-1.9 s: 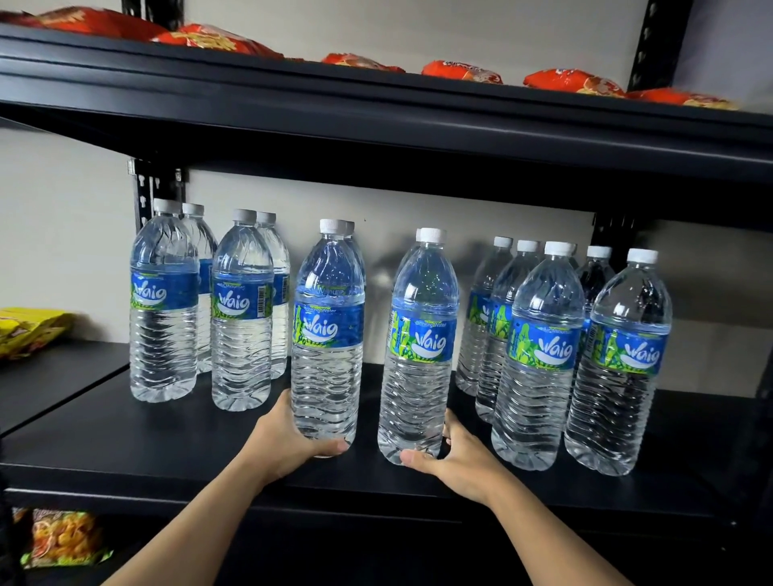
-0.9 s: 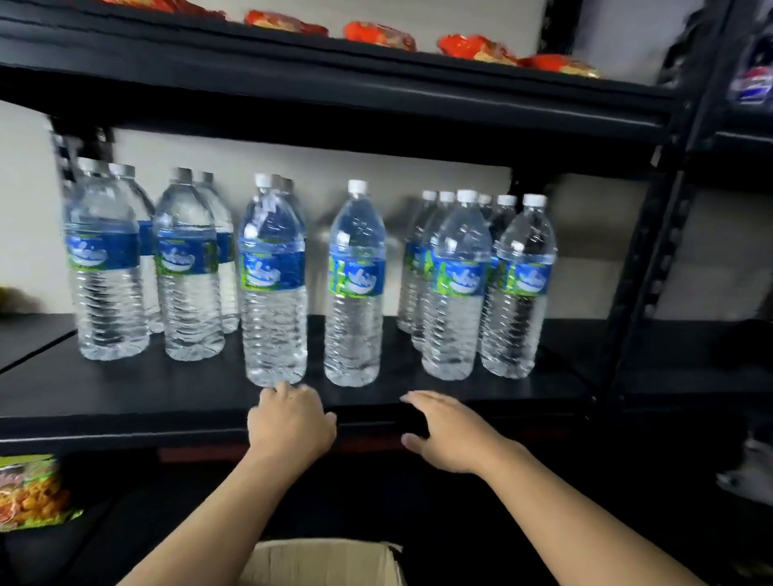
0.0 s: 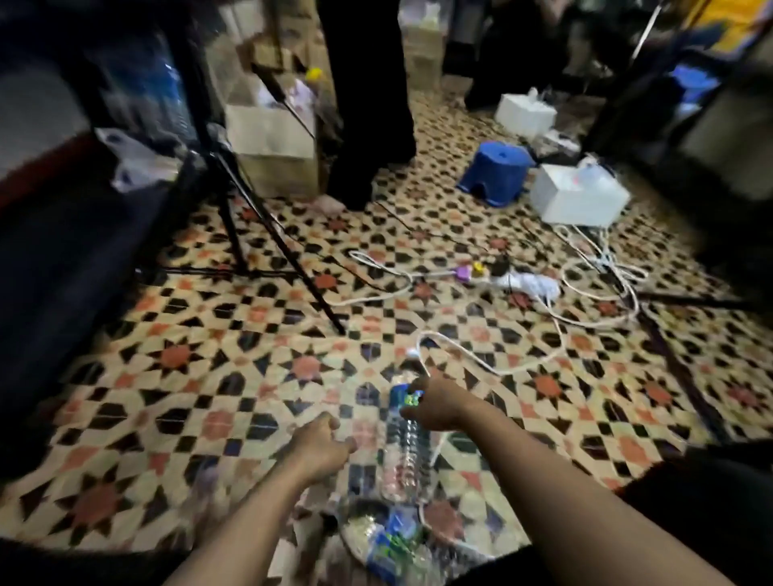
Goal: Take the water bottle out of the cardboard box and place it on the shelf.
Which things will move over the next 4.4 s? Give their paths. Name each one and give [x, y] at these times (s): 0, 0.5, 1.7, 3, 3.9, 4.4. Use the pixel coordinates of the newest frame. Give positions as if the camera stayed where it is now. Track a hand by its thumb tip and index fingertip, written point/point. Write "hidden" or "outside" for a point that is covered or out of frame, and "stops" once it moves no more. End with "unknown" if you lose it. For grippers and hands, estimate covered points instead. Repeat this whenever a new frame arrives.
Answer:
clear water bottle with blue-green label: [405, 558] [405, 558] [356, 461] [320, 452] hidden hidden
clear water bottle with blue-green label: [407, 433] [409, 421] [413, 433] [392, 449] [21, 182] hidden
left hand: [358, 438]/[337, 431] [388, 483]/[332, 485] [374, 443]/[313, 415] [344, 443]/[302, 450] outside unknown
right hand: [401, 408]/[409, 395] [386, 450]/[430, 418] [392, 433]/[440, 422] [370, 449]/[405, 438] outside/[57, 129] unknown

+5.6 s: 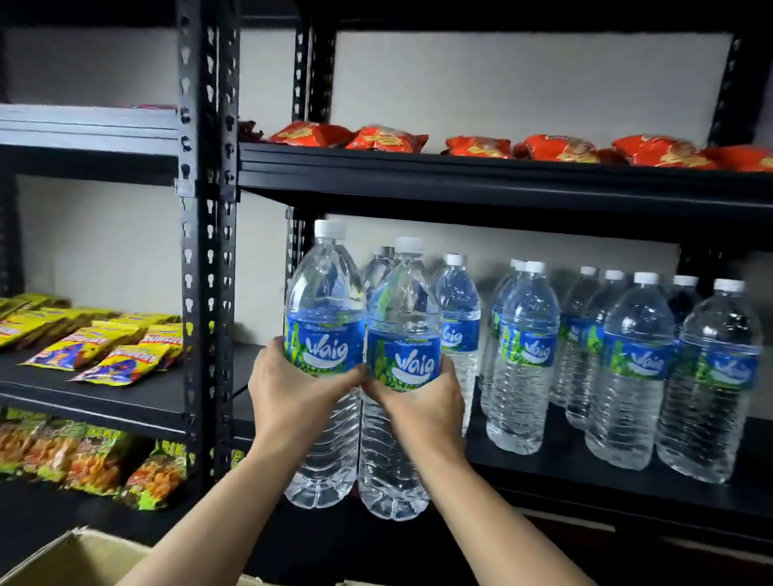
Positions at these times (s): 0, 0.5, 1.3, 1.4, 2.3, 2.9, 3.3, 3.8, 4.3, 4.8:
clear water bottle with blue-green label: [325, 366] [286, 334] [289, 330] [294, 332] [295, 337] [295, 310] [295, 328] [297, 330] [299, 328] [302, 326]
clear water bottle with blue-green label: [401, 381] [369, 320] [368, 339] stops
left hand: [367, 364]/[314, 345] [323, 332]/[275, 321] [325, 334]/[281, 323] [329, 334]/[283, 323] [329, 339]/[285, 329] [325, 314]/[284, 303] [324, 332]/[291, 319] [316, 394]/[285, 364] [315, 386]/[281, 366] [315, 384]/[283, 363]
right hand: [358, 369]/[413, 352] [338, 318]/[387, 308] [337, 403]/[368, 387] [337, 400]/[366, 388] [331, 398]/[375, 383] [336, 407]/[363, 385] [337, 408]/[367, 383] stops

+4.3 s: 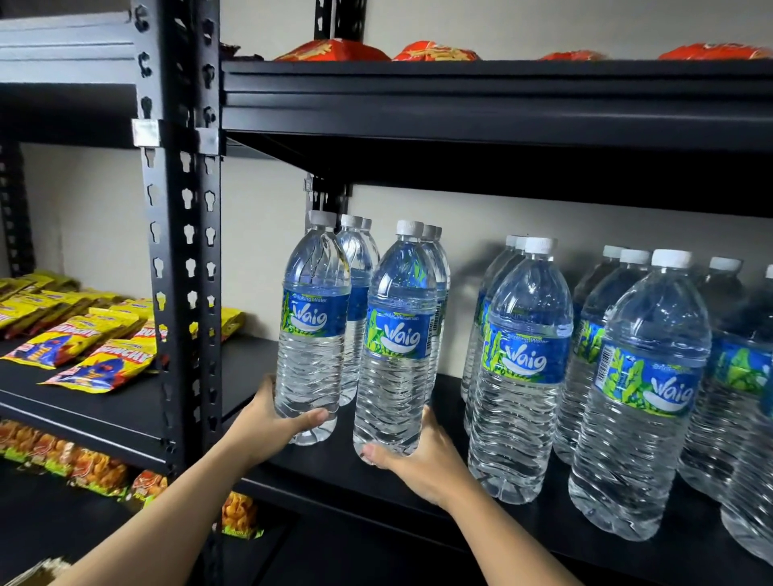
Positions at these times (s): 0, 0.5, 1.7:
left hand: [330, 411]/[290, 379] [331, 408]/[293, 375] [327, 430]/[276, 387]

